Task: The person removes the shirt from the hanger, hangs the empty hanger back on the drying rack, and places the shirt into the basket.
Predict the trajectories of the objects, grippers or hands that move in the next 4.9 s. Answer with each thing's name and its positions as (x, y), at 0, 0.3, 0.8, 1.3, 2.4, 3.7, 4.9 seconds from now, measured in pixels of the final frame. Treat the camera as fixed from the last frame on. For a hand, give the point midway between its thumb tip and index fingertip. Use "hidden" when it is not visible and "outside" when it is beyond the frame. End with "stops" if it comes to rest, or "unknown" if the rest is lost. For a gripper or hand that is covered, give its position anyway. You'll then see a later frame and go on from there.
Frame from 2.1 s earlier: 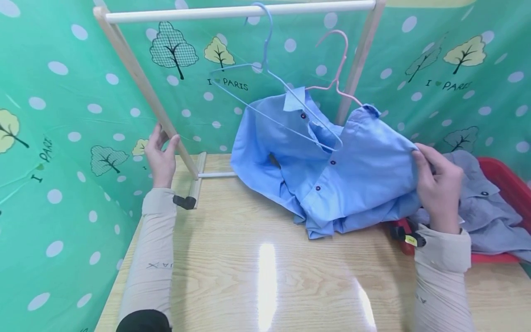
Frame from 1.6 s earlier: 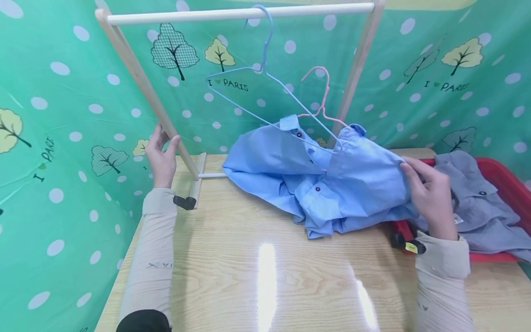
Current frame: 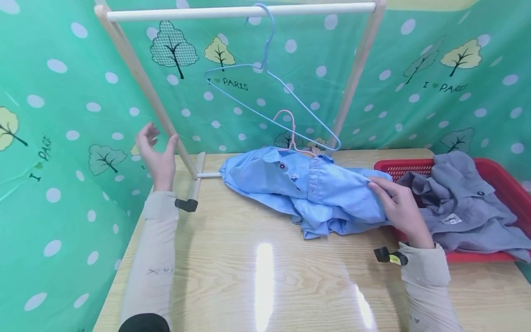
light blue shirt: (309, 191) (307, 191) (304, 192) (303, 195) (293, 201) (287, 207) (289, 211)
pink wire hanger: (293, 160) (291, 160) (286, 163) (284, 170) (271, 178) (267, 185) (268, 190)
left hand: (160, 127) (190, 144) (237, 163) (242, 177) (250, 171) (256, 176) (256, 180)
right hand: (368, 183) (366, 183) (362, 186) (357, 189) (344, 193) (330, 190) (308, 196)

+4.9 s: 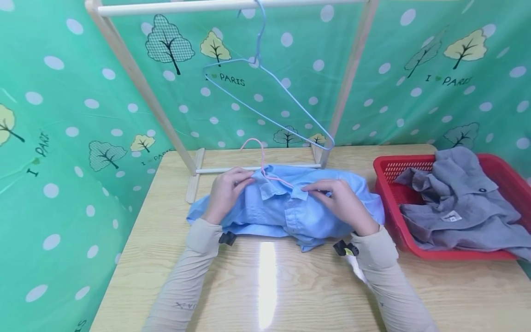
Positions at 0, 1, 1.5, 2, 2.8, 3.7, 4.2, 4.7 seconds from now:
light blue shirt: (285, 207) (279, 206) (278, 207) stops
pink wire hanger: (264, 186) (254, 184) (252, 185) (250, 182) stops
left hand: (252, 176) (238, 171) (235, 171) (231, 168) (226, 166) stops
right hand: (304, 193) (315, 197) (317, 198) (322, 200) (331, 195) (329, 200) (325, 199) (314, 192)

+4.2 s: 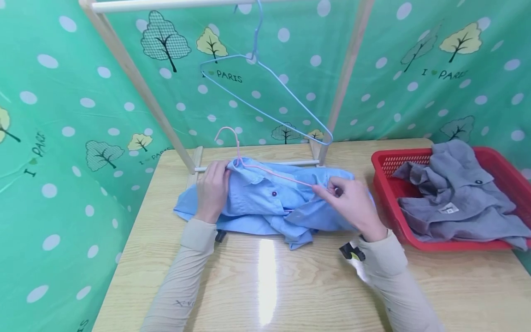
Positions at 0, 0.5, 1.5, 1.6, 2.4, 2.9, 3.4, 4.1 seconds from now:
right hand: (324, 195) (313, 187) (330, 185) (330, 184) (331, 188) (328, 189) (329, 190) (337, 194)

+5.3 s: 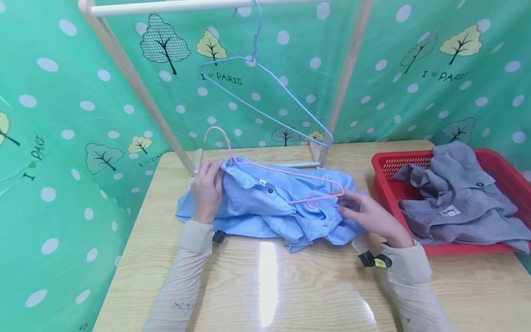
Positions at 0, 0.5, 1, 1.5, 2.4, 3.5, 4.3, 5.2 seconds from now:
pink wire hanger: (242, 177) (241, 178) (244, 181) (245, 182) (248, 183) (262, 184) (273, 182) (288, 180)
left hand: (220, 164) (220, 165) (223, 167) (225, 168) (227, 170) (224, 176) (220, 179) (218, 184)
right hand: (333, 205) (334, 187) (320, 187) (312, 191) (317, 190) (335, 188) (350, 188) (371, 186)

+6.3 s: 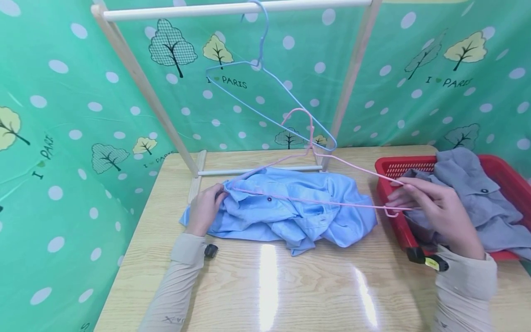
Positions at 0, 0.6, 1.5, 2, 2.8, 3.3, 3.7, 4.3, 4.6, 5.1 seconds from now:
pink wire hanger: (310, 177) (310, 175) (308, 175) (308, 175) (302, 173) (299, 170) (292, 165) (274, 159) (263, 151) (261, 129)
left hand: (223, 193) (222, 190) (172, 143) (161, 125) stops
right hand: (400, 188) (399, 188) (398, 189) (398, 189) (393, 188) (389, 188) (383, 186) (366, 182) (353, 177) (349, 161)

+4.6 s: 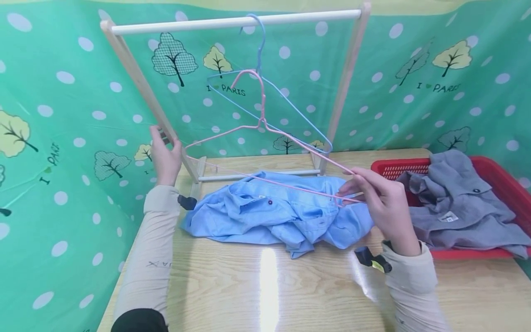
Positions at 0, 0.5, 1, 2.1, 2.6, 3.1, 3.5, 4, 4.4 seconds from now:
pink wire hanger: (262, 154) (260, 132) (258, 114) (246, 101) (243, 107) (247, 105) stops
right hand: (348, 178) (343, 162) (337, 147) (310, 124) (305, 130) (304, 133) (314, 135) (332, 141) (331, 156)

